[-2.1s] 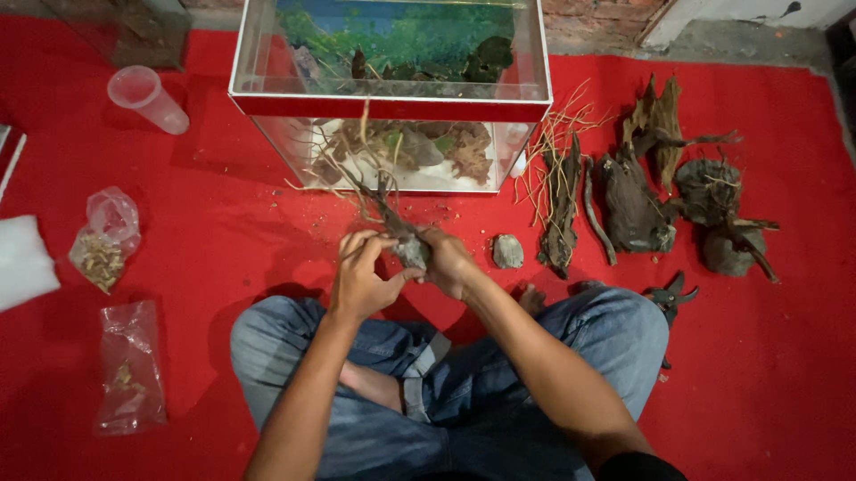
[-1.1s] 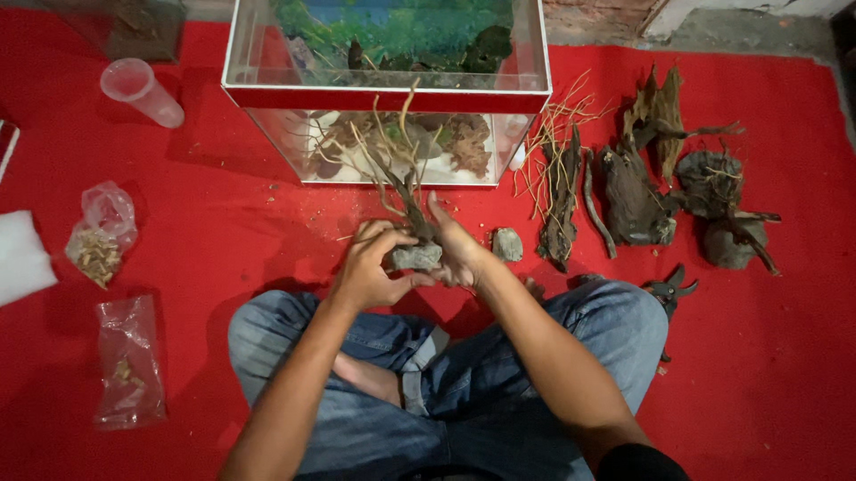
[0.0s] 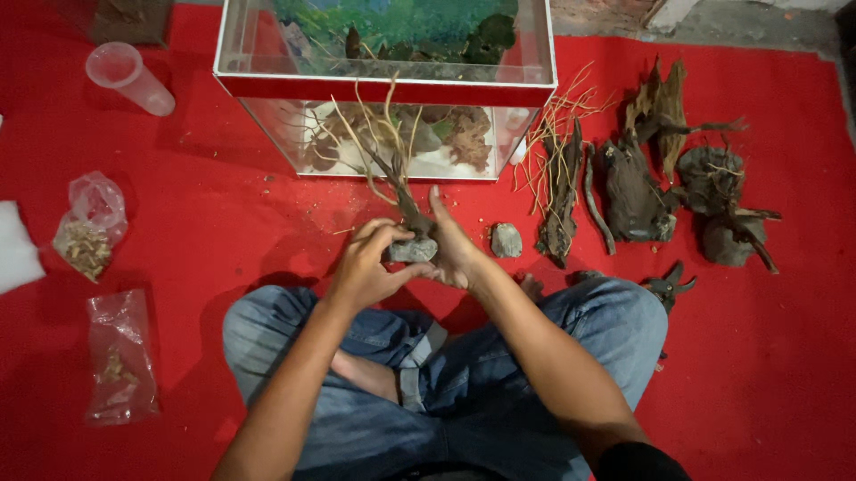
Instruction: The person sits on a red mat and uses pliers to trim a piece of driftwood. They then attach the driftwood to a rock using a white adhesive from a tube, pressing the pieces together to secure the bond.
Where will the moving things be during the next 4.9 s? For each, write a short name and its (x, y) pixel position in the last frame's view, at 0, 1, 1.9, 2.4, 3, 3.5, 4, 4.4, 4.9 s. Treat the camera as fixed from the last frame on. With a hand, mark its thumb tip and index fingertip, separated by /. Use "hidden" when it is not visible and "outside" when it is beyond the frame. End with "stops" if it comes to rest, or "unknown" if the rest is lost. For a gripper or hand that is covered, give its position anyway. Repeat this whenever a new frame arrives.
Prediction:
dark driftwood piece with pale twig branches: (403, 198) (398, 213) (406, 223) (406, 223) (395, 226) (348, 215) (320, 225) (337, 226) (351, 226)
flat grey rock: (412, 250) (402, 271) (408, 283) (410, 281) (401, 282) (407, 263) (419, 249) (430, 252) (430, 252)
left hand: (429, 275)/(410, 246) (415, 291)/(400, 267) (421, 303)/(411, 276) (423, 297)/(416, 277) (410, 296)/(402, 281) (374, 273)/(370, 269) (372, 276)/(360, 272) (396, 276)/(385, 272) (395, 262)/(370, 241)
right hand: (434, 196)/(399, 234) (419, 224)/(391, 254) (442, 215)/(389, 258) (423, 229)/(399, 256) (425, 223)/(387, 262) (397, 247)/(389, 249) (418, 258)/(418, 242) (412, 258)/(409, 238) (424, 244)/(425, 239)

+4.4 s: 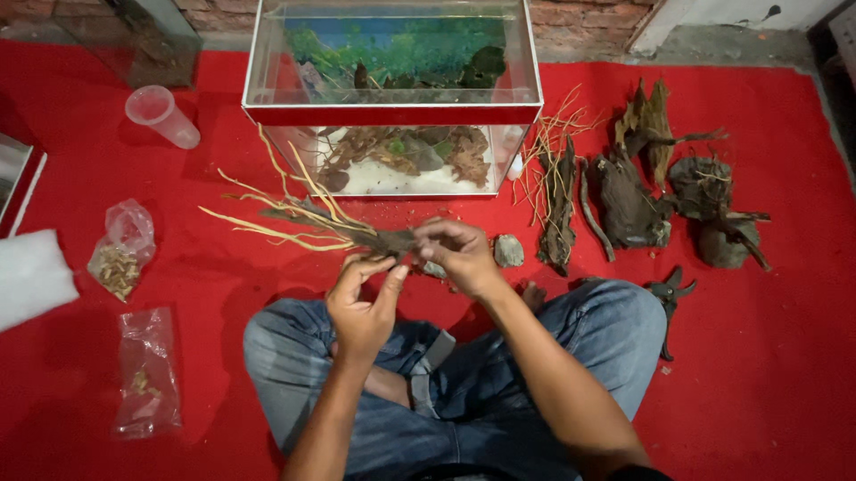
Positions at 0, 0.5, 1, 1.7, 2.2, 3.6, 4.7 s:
dark driftwood piece with pale twig branches: (350, 232) (363, 233) (341, 239) (366, 230) (383, 224) (372, 239) (358, 251)
black and orange pruning shears: (670, 293) (670, 293) (670, 293) (668, 281) (738, 235) (479, 268) (465, 298)
left hand: (404, 274)/(395, 271) (403, 263)/(380, 246) (376, 257)/(373, 252) (393, 247)/(386, 261) (419, 256)/(408, 260) (381, 257)/(387, 248) (398, 263)/(376, 232)
right hand: (419, 261)/(416, 244) (429, 248)/(430, 243) (583, 224)/(585, 212) (624, 286)/(665, 305) (682, 258)/(704, 242) (481, 284)/(486, 242) (447, 344)/(447, 291)

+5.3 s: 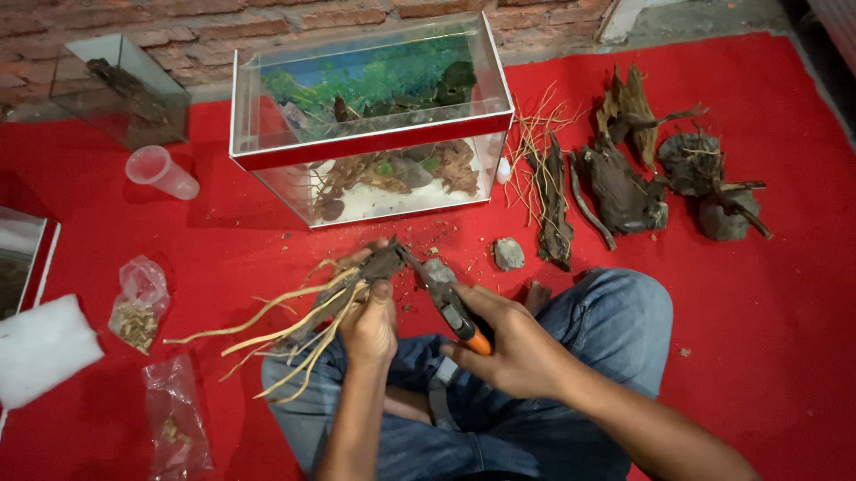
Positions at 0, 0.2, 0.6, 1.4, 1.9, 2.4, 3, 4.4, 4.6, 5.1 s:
dark driftwood piece with pale twig branches: (350, 283) (354, 282) (352, 289) (339, 283) (354, 294) (331, 288) (345, 295) (288, 288) (271, 288) (214, 336)
black and orange pruning shears: (455, 314) (452, 308) (451, 303) (440, 318) (438, 315) (440, 314) (431, 315) (406, 250) (344, 266) (274, 284)
left hand: (386, 289)/(367, 262) (388, 287)/(368, 259) (395, 281)/(369, 260) (375, 291)/(354, 260) (389, 297)/(361, 275) (371, 288)/(350, 266) (381, 286)/(353, 270) (311, 308)/(312, 278) (297, 309)/(293, 276) (244, 348)/(251, 317)
right hand: (442, 356)/(440, 304) (444, 348)/(433, 297) (449, 340)/(449, 326) (426, 353)/(425, 309) (428, 344)/(423, 308) (423, 347)/(428, 310) (418, 351)/(424, 306) (413, 274)/(413, 255) (340, 291)/(346, 267) (264, 287)/(264, 284)

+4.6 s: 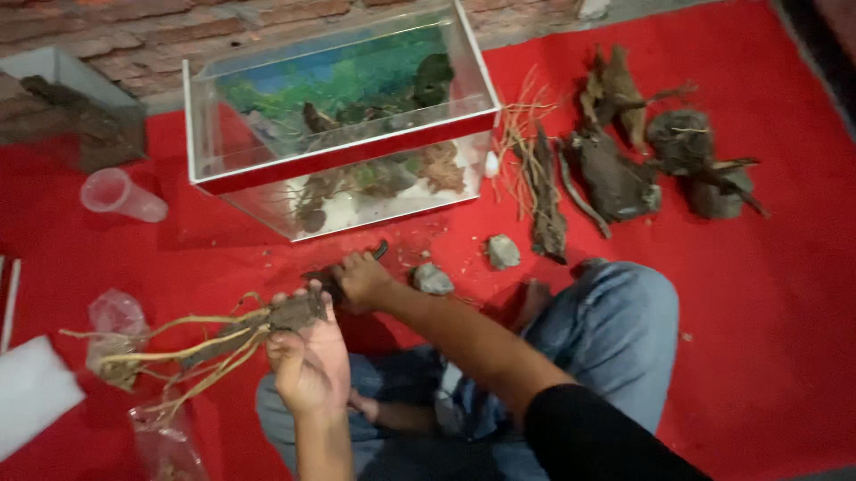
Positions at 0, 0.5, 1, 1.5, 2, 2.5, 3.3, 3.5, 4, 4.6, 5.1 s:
dark driftwood piece with pale twig branches: (257, 325) (200, 381) (205, 344) (269, 311) (289, 279) (332, 256) (356, 223) (358, 219) (351, 213) (346, 212) (350, 227)
flat grey rock: (432, 279) (432, 279) (432, 279) (422, 280) (392, 289) (406, 265) (398, 265) (397, 265) (400, 259) (398, 270) (404, 286)
black and orange pruning shears: (334, 277) (262, 301) (237, 307) stops
left hand: (288, 346)/(280, 307) (234, 392)/(238, 354) (248, 346)/(243, 322) (318, 305)/(311, 326) (356, 267)/(346, 293) (400, 267)/(384, 263) (384, 256)/(382, 248) (383, 255)/(384, 247) (378, 247)/(387, 234) (382, 247)/(394, 242) (388, 252)/(389, 266)
right hand: (333, 304)/(337, 278) (251, 306)/(251, 303) (308, 291)/(292, 300) (428, 308)/(436, 269) (407, 322)/(389, 272) (410, 299)/(396, 255) (400, 273)/(396, 266) (403, 275)/(400, 269) (402, 271)/(399, 256) (407, 270)/(400, 269) (421, 261)/(404, 284)

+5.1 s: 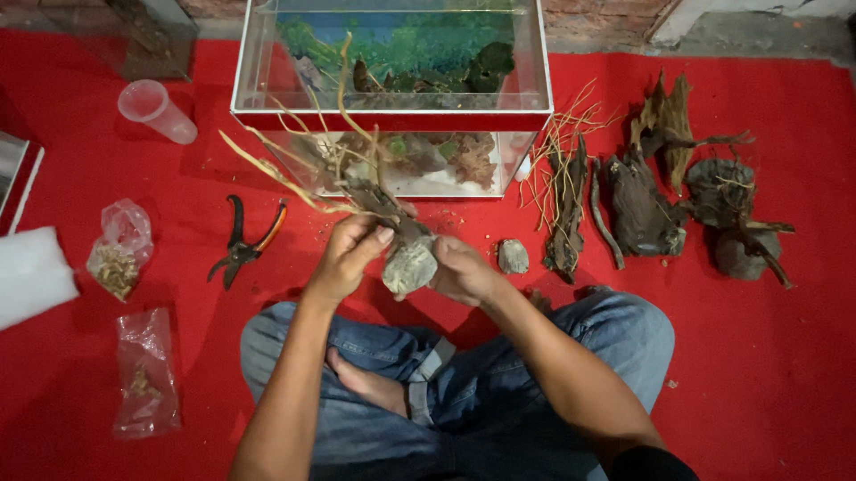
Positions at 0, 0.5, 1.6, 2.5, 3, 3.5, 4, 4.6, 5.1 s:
dark driftwood piece with pale twig branches: (369, 196) (368, 217) (371, 224) (402, 205) (393, 197) (397, 197) (382, 209) (384, 219) (400, 224)
flat grey rock: (409, 267) (410, 274) (419, 285) (420, 268) (419, 268) (421, 265) (409, 279) (404, 290) (413, 295)
left hand: (401, 230)/(399, 244) (394, 254)/(390, 269) (390, 269)/(373, 281) (427, 299)/(381, 242) (438, 298)/(415, 237) (425, 277)/(420, 253) (408, 280)/(404, 264) (409, 291)/(389, 274) (406, 293)/(397, 280)
right hand: (430, 247)/(409, 266) (434, 238)/(386, 264) (412, 253)/(396, 263) (423, 230)/(404, 242) (421, 230)/(402, 253) (420, 221)/(398, 243) (408, 239)/(389, 253) (404, 247)/(378, 257) (414, 251)/(387, 268)

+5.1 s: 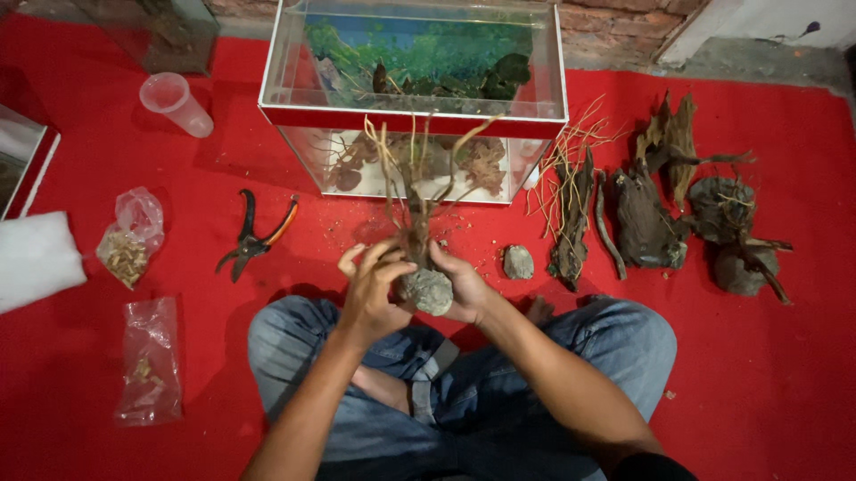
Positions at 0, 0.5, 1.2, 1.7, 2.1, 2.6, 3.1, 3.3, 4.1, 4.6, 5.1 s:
dark driftwood piece with pale twig branches: (417, 220) (424, 213) (414, 210) (401, 216) (363, 220) (366, 215) (383, 218) (376, 221) (254, 236) (253, 221) (285, 217)
flat grey rock: (427, 290) (432, 288) (428, 282) (420, 284) (399, 298) (397, 286) (404, 286) (400, 289) (321, 292) (323, 295) (349, 298)
left hand: (420, 288)/(414, 273) (417, 287)/(435, 270) (413, 285)/(416, 271) (410, 288)/(400, 276) (398, 296)/(368, 288) (401, 321)/(366, 283) (413, 301)/(386, 283) (396, 298)/(377, 290) (301, 308)/(283, 305) (307, 309)/(283, 298) (340, 292)/(317, 301)
right hand: (429, 247)/(402, 263) (435, 235)/(411, 262) (426, 236)/(401, 254) (421, 243)/(396, 258) (425, 251)/(388, 260) (376, 333)/(394, 244) (393, 309)/(402, 253) (387, 342)/(403, 245) (380, 265)/(382, 257) (389, 254)/(386, 250) (405, 250)/(405, 242)

